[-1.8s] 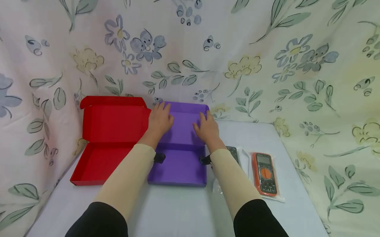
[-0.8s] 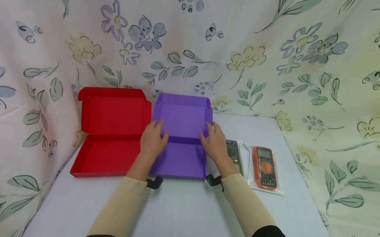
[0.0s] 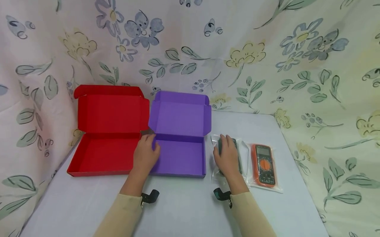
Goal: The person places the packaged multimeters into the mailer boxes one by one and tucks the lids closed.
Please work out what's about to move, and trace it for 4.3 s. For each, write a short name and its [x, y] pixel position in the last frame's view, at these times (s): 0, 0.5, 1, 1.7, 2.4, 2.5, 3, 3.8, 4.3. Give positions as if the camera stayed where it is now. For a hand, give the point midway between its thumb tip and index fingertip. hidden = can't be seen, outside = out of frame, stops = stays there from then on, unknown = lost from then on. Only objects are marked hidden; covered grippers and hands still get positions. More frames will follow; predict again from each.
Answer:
right hand: [219, 141] [225, 147] [228, 154] [227, 155] [228, 155] [227, 155] [227, 155] [227, 153] [230, 150]

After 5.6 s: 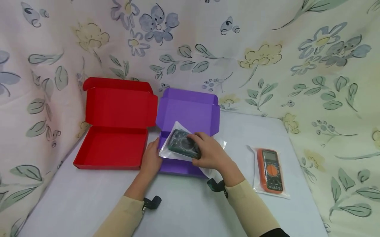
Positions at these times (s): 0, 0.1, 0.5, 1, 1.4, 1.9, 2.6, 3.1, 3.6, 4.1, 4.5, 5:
purple mailer box: [188, 127] [188, 127] [188, 127] [188, 127] [188, 127] [188, 127] [188, 127] [188, 127] [188, 127] [188, 127] [188, 127] [195, 138]
dark green multimeter in plastic bag: [188, 146] [187, 146] [186, 148] [184, 150] [183, 151] [182, 153] [181, 155] [181, 156] [182, 156] [184, 157] stops
left hand: [158, 144] [158, 144] [158, 143] [157, 144] [158, 144] [158, 144] [158, 144] [158, 144] [158, 145] [160, 146] [159, 138] [162, 118]
right hand: [190, 148] [189, 148] [187, 150] [185, 150] [184, 152] [181, 154] [181, 157] [181, 158] [182, 159] [184, 160] [191, 148] [225, 117]

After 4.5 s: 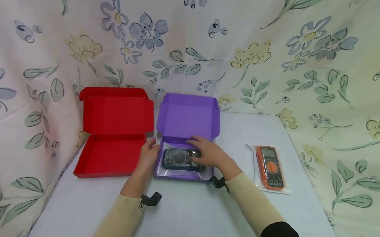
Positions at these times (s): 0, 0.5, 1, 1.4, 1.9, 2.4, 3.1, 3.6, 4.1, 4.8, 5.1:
purple mailer box: [186, 137] [189, 139] [189, 139] [188, 138] [188, 138] [187, 140] [187, 148] [186, 156] [185, 158] stops
left hand: [156, 142] [158, 122] [167, 118] [171, 118] [169, 119] [162, 129] [155, 150] [156, 159] [155, 163] [153, 160] [157, 163]
right hand: [188, 150] [220, 117] [211, 118] [208, 118] [208, 120] [212, 132] [218, 155] [219, 166] [216, 170] [219, 162] [213, 166]

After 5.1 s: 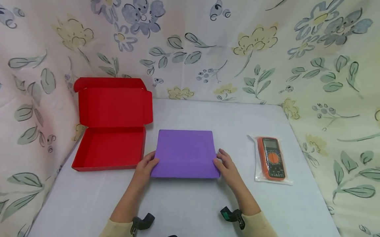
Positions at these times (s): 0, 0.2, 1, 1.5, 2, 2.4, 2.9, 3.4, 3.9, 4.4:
left hand: [157, 156] [157, 156] [155, 162] [157, 171] stops
right hand: [214, 159] [214, 159] [214, 162] [213, 169] stops

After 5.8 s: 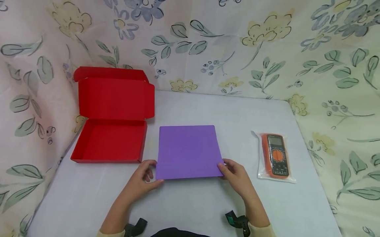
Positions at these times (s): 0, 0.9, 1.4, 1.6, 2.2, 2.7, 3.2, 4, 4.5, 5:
left hand: [160, 174] [158, 171] [158, 171] [158, 170] [159, 169] [160, 170] [162, 169] [161, 168] [161, 165] [161, 163]

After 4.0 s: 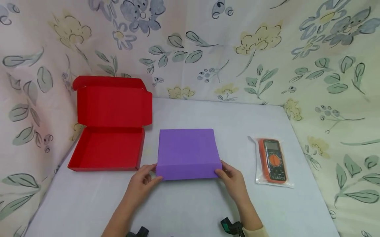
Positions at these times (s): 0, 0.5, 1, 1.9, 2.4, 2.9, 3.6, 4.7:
left hand: [159, 173] [159, 170] [159, 169] [159, 164] [155, 160] [152, 156] [155, 169] [159, 175]
right hand: [216, 166] [216, 168] [216, 167] [216, 163] [217, 163] [219, 156] [218, 166] [216, 172]

